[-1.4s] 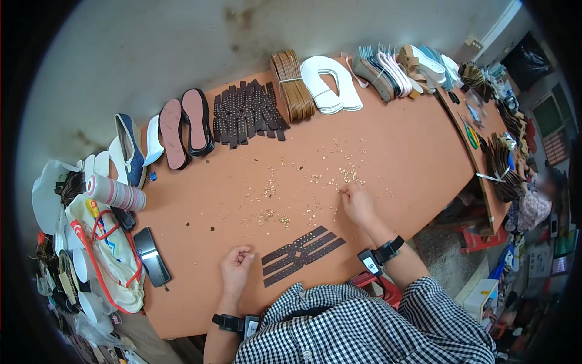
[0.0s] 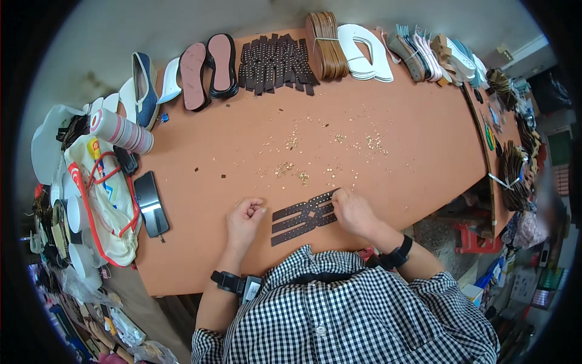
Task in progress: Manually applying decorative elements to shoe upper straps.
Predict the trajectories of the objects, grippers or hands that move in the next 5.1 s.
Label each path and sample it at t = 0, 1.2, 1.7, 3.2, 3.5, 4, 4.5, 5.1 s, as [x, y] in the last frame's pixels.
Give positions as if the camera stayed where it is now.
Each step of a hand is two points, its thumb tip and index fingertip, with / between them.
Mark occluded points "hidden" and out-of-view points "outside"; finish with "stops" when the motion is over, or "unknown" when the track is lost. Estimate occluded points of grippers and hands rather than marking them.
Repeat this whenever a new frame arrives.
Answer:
left hand: [263, 209]/[260, 203] [262, 211]/[259, 205] [264, 211]/[261, 206] [276, 222]/[272, 207] [272, 221]/[270, 209] [268, 221]/[263, 212] stops
right hand: [336, 202]/[338, 199] [329, 211]/[326, 201] [328, 213]/[330, 206] [333, 210]/[327, 204] [327, 214]/[326, 207] [350, 172]/[352, 169] [384, 158]/[386, 156] [384, 168]/[381, 164]

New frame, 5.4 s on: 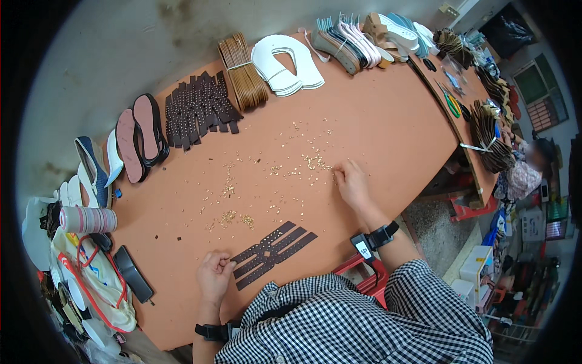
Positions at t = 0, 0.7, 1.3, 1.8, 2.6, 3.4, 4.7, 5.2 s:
right hand: [340, 171]/[338, 169] [337, 169]/[339, 166] [307, 223]/[309, 220] [300, 229]/[301, 226] [298, 228]/[300, 223] [342, 174]/[340, 171] [328, 186]/[330, 181] [299, 233]/[299, 228]

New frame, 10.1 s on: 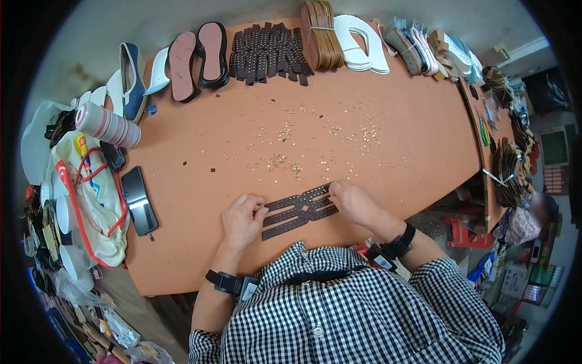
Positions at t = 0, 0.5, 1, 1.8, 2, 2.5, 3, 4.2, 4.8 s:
right hand: [334, 197]/[336, 192] [332, 198]/[337, 196] [330, 199]/[336, 197] [365, 161]/[365, 162] [378, 146]/[379, 145] [384, 142]/[385, 142] [381, 148]/[379, 145] [337, 195]/[339, 191] [330, 198]/[332, 194]

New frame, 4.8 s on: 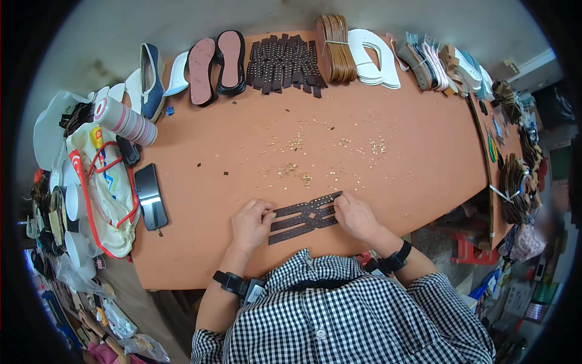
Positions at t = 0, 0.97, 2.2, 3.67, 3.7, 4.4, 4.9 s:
dark brown slotted shoe upper strap: [312, 216] [311, 215] [312, 218] [312, 218] [312, 218] [312, 219] [298, 219]
right hand: [337, 208]/[339, 205] [335, 207]/[339, 203] [355, 177]/[354, 174] [363, 173]/[362, 173] [363, 173]/[361, 173] [361, 203]/[363, 197] [345, 199]/[351, 192]

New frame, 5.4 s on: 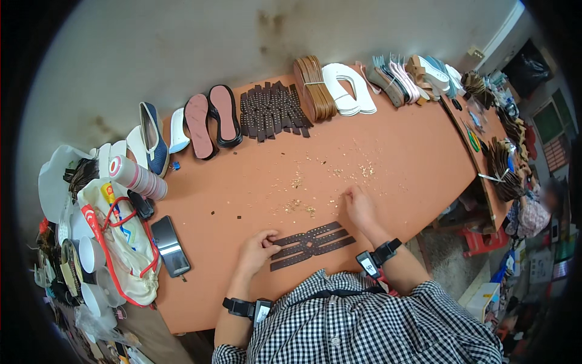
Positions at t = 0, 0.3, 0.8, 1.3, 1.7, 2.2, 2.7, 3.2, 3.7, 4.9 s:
right hand: [348, 196]/[349, 193] [346, 199]/[344, 195] [345, 199]/[346, 193] [343, 207]/[345, 204] [338, 234]/[339, 231] [332, 238]/[333, 234] [332, 238]/[334, 235] [327, 239]/[328, 234] [365, 204]/[366, 202] [354, 201]/[356, 197]

